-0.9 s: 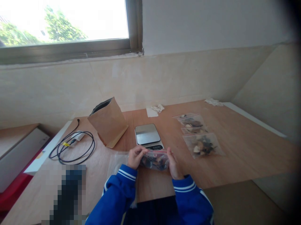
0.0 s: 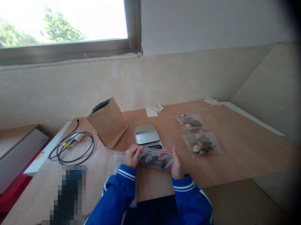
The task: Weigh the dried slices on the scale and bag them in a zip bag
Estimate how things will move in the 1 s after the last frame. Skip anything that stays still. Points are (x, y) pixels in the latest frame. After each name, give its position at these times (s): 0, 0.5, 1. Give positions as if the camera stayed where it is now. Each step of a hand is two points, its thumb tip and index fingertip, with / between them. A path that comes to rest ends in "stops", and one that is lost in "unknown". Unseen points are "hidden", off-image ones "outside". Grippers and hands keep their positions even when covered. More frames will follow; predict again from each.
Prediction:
clear zip bag of dried slices: (156, 159) (156, 159) (169, 126)
left hand: (142, 147)/(144, 154) (136, 146)/(144, 150) (132, 146)/(142, 150)
right hand: (173, 147)/(158, 153) (176, 146)/(161, 152) (179, 109)/(177, 114)

